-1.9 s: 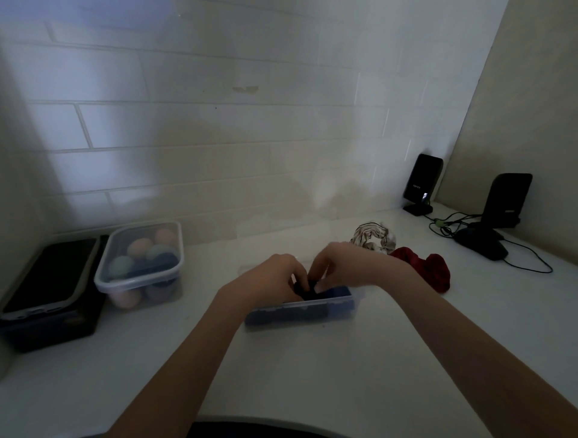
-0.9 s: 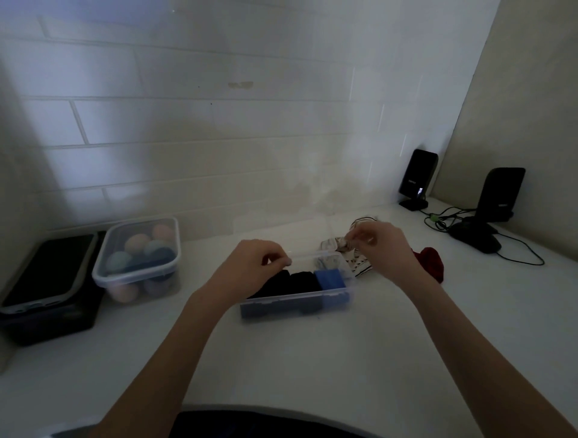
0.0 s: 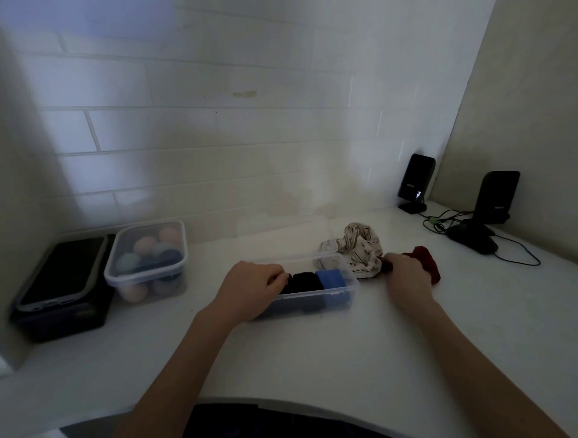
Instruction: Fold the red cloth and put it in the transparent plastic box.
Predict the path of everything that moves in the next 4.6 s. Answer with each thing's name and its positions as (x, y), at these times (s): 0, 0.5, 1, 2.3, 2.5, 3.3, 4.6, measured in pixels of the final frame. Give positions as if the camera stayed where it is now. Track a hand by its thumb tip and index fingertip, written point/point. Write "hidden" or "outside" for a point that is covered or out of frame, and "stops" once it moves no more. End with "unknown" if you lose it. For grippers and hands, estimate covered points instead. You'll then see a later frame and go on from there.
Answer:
red cloth: (421, 262) (338, 247) (292, 253) (273, 255) (269, 274) (270, 285) (278, 291)
left hand: (284, 268)/(280, 280) (306, 264)/(298, 242) (269, 224)/(283, 220) (271, 260)/(273, 229) (265, 279)/(279, 257) (252, 275)/(254, 281) (274, 316)/(268, 270)
right hand: (397, 269)/(382, 260) (339, 227)/(332, 227) (309, 231)/(306, 231) (292, 261)/(281, 247) (285, 277)/(276, 262) (285, 290)/(267, 273) (283, 310)/(280, 281)

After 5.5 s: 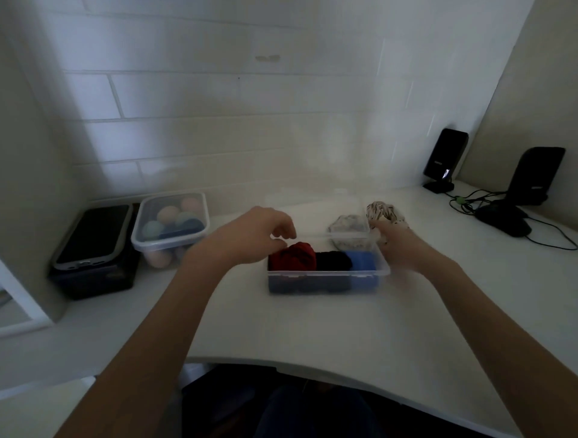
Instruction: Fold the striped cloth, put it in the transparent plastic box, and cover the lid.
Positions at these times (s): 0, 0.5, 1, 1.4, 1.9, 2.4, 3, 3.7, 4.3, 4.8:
striped cloth: (379, 221) (382, 217) (381, 207) (338, 214) (350, 214) (349, 218) (347, 223) (347, 235) (342, 255) (344, 265)
left hand: (286, 240)/(296, 235) (307, 240)/(313, 229) (354, 203)/(363, 205) (311, 172)/(312, 157) (338, 219)/(345, 218) (331, 212)/(334, 214) (340, 223)/(338, 202) (326, 228)/(345, 209) (321, 247)/(336, 233) (326, 258)/(325, 248)
right hand: (375, 245)/(364, 229) (393, 199)/(391, 206) (414, 136)/(395, 165) (366, 185)/(369, 226) (356, 193)/(354, 184) (358, 199)/(342, 190) (366, 220)/(360, 183) (372, 223)/(346, 207) (363, 252)/(351, 246) (368, 265)/(361, 262)

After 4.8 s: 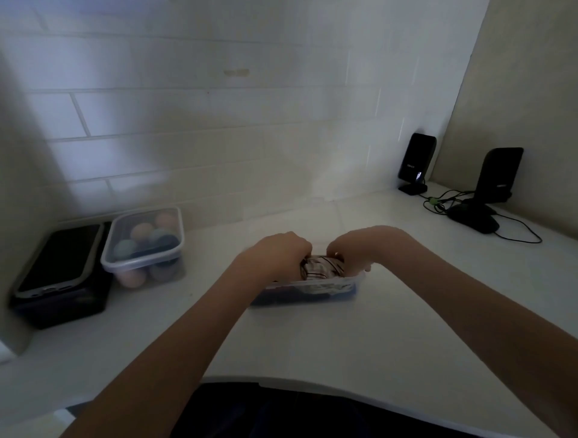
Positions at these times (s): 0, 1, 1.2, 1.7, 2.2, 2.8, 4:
left hand: (303, 266)/(303, 256) (309, 268)/(308, 249) (305, 274)/(303, 256) (305, 275)/(306, 254) (295, 268)/(284, 272) (236, 229)/(252, 237) (261, 271)/(259, 242)
right hand: (345, 270)/(340, 268) (324, 266)/(310, 247) (322, 270)/(314, 260) (319, 271)/(312, 257) (341, 262)/(338, 264) (345, 223)/(334, 234) (343, 252)/(341, 234)

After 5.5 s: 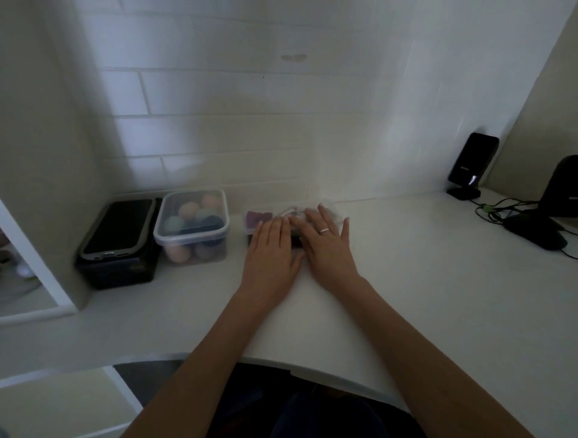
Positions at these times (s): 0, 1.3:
transparent plastic box with hinged lid: (291, 224) (262, 205)
left hand: (299, 252)/(281, 229) (261, 220)/(276, 189)
right hand: (305, 237)/(293, 214) (297, 201)/(291, 178)

